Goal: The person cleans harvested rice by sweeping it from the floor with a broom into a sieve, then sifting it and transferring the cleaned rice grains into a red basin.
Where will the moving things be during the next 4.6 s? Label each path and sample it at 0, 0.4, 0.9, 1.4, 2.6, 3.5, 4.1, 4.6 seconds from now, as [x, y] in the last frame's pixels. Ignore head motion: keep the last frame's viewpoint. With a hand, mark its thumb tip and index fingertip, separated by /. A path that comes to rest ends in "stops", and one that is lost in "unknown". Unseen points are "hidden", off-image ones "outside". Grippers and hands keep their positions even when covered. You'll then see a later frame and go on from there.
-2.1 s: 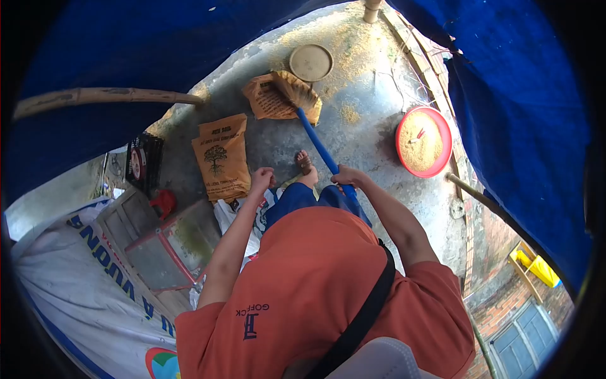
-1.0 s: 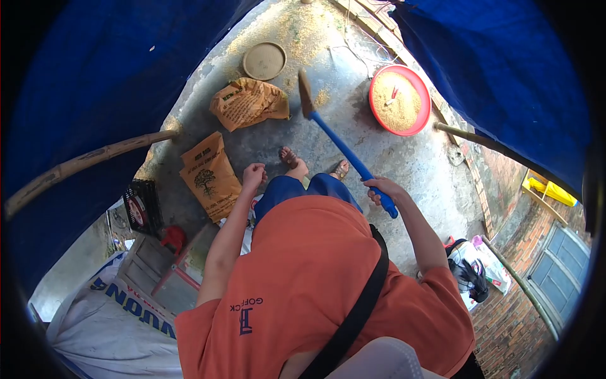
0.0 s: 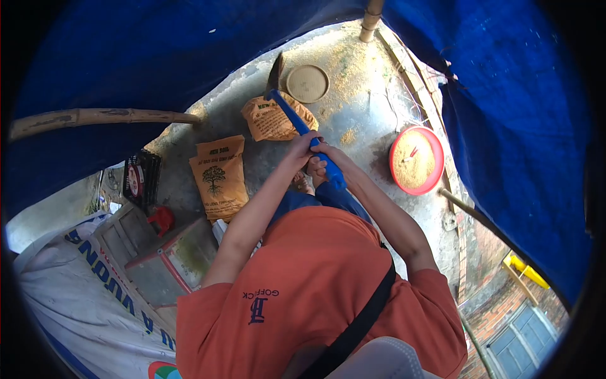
straw broom with blue handle: [292, 115] [262, 92] [264, 71] [265, 68] [298, 73] [315, 71] [288, 88] [282, 86]
left hand: [318, 133]/[320, 139] [275, 105]/[276, 108] [284, 82]/[284, 87] [257, 89]/[257, 94] [304, 85]/[303, 91] [311, 100]/[314, 107] [251, 121]/[250, 124] [262, 117]/[260, 122]
right hand: [314, 148]/[315, 154] [324, 119]/[317, 123] [347, 121]/[340, 121] [344, 107]/[337, 108] [375, 128]/[368, 127] [335, 120]/[336, 115] [300, 148]/[306, 139] [297, 133]/[303, 126]

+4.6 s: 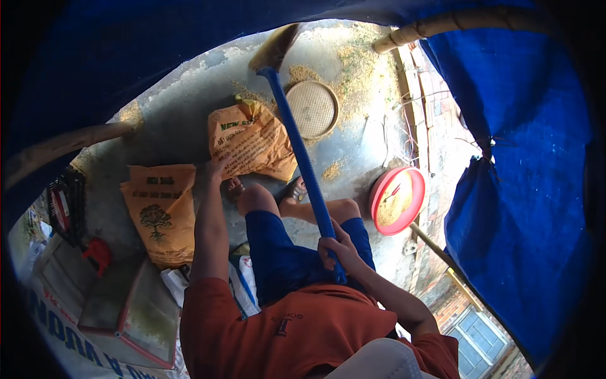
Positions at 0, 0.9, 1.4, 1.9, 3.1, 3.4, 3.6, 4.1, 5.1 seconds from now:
straw broom with blue handle: [293, 130] [233, 189] [306, 232] [336, 235] [354, 291] [410, 270] [409, 250] [372, 257] [427, 248]
round woven bamboo sieve: [311, 110] [311, 110] [311, 110] [311, 110] [311, 110] [311, 110] [326, 123] [302, 112] [296, 131]
crumpled orange sack with printed text: [251, 139] [172, 177] [151, 179] [170, 185] [167, 181] [165, 175] stops
left hand: [231, 152]/[224, 153] [179, 210]/[173, 208] [151, 220]/[138, 224] [159, 222]/[159, 228] [234, 272]/[235, 262] [235, 275]/[234, 266] [247, 279]/[247, 270] [245, 289]/[245, 282] [300, 272]/[302, 263]
right hand: [323, 242]/[324, 216] [311, 257]/[300, 241] [354, 330]/[349, 299] [373, 307]/[373, 280] [373, 330]/[372, 311] [410, 322]/[414, 302] [403, 291]/[402, 275] [379, 302]/[379, 282] [415, 303]/[417, 283]

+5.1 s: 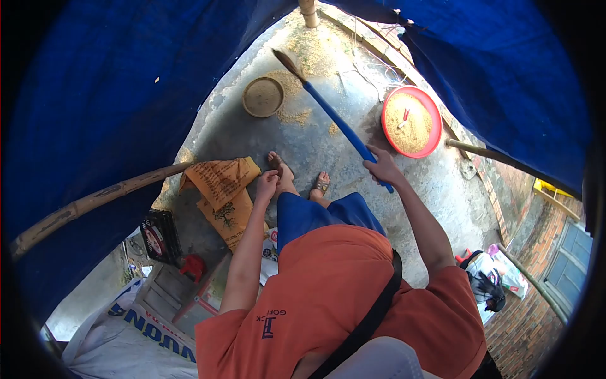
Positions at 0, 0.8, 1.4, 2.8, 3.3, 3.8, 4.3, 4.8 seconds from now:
straw broom with blue handle: [329, 110] [265, 90] [228, 80] [301, 87] [254, 99] [271, 128] [261, 116] [301, 109]
left hand: [276, 176]/[277, 172] [237, 151]/[240, 149] [235, 140]/[237, 139] [254, 160]/[255, 158] [264, 160]/[265, 158] [253, 187]/[253, 184] [262, 187]/[263, 186] [258, 191]/[259, 189]
right hand: [367, 163]/[368, 149] [317, 107]/[309, 101] [258, 90]/[260, 96] [332, 116]/[331, 124] [279, 116]/[280, 123] [298, 149]/[299, 154] [277, 124]/[280, 130] [341, 143]/[339, 145]

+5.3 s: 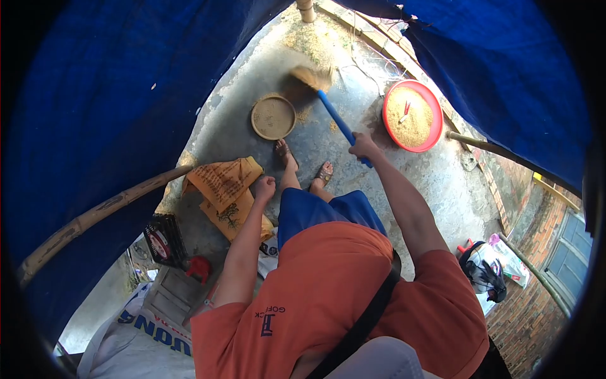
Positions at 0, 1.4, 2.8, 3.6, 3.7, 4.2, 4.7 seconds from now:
straw broom with blue handle: [334, 115] [354, 123] [337, 128] [309, 118] [301, 115] [333, 119] [375, 135]
left hand: [271, 181]/[271, 178] [272, 185]/[272, 182] [314, 164]/[316, 161] [330, 135]/[332, 142] [323, 130]/[322, 136] [357, 133]/[357, 138] [381, 145]/[384, 151]
right hand: [351, 149]/[353, 140] [367, 156]/[367, 143] [362, 179]/[364, 162] [349, 197]/[356, 170] [346, 202]/[354, 175] [374, 179]/[373, 165] [406, 185]/[401, 180]

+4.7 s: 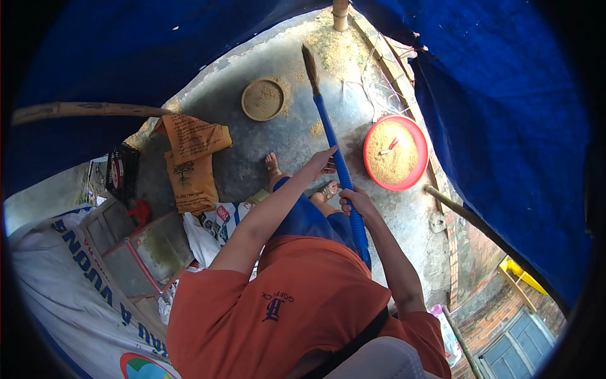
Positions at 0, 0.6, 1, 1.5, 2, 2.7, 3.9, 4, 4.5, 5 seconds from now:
straw broom with blue handle: [328, 128] [294, 102] [310, 97] [306, 88] [303, 95] [323, 84] [328, 99] stops
round woven bamboo sieve: [262, 99] [262, 99] [262, 99] [262, 99] [262, 99] [255, 85] [285, 116] [282, 116] [281, 128] [282, 130]
left hand: [335, 147]/[338, 156] [267, 145]/[270, 146] [277, 136]/[279, 137] [276, 121]/[276, 122] [251, 114]/[251, 118] [241, 84]/[236, 83] [269, 105]/[269, 103] [267, 106]/[267, 104] [263, 121]/[264, 119] [263, 125]/[264, 123]
right hand: [341, 192]/[339, 186] [310, 176]/[312, 170] [323, 165]/[332, 153] [320, 135]/[322, 130] [320, 132]/[322, 129] [341, 109]/[345, 103] [326, 125]/[328, 117] [322, 123]/[329, 115] [311, 133]/[321, 120] [317, 126]/[319, 125]

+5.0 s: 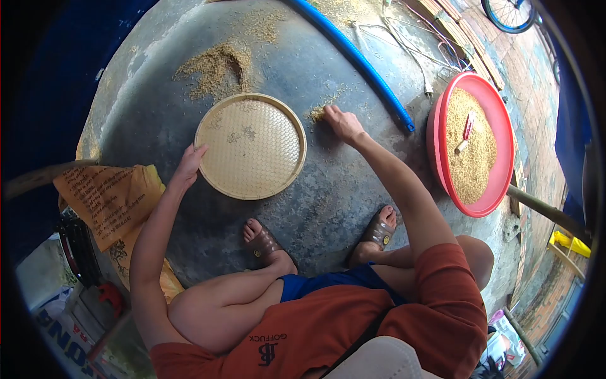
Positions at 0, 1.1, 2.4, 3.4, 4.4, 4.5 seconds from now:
round woven bamboo sieve: [250, 146] [255, 145] [254, 144] [237, 151] [243, 150] [242, 149]
left hand: [206, 145]/[210, 140] [212, 151]/[216, 146] [211, 150]/[214, 145] [197, 160]/[201, 155] [202, 161]/[207, 154] [202, 161]/[206, 154]
right hand: [326, 118]/[330, 114] [342, 96]/[368, 83] [268, 134]/[269, 132] [298, 137]/[291, 123] [299, 140]/[308, 117] [301, 142]/[302, 121]

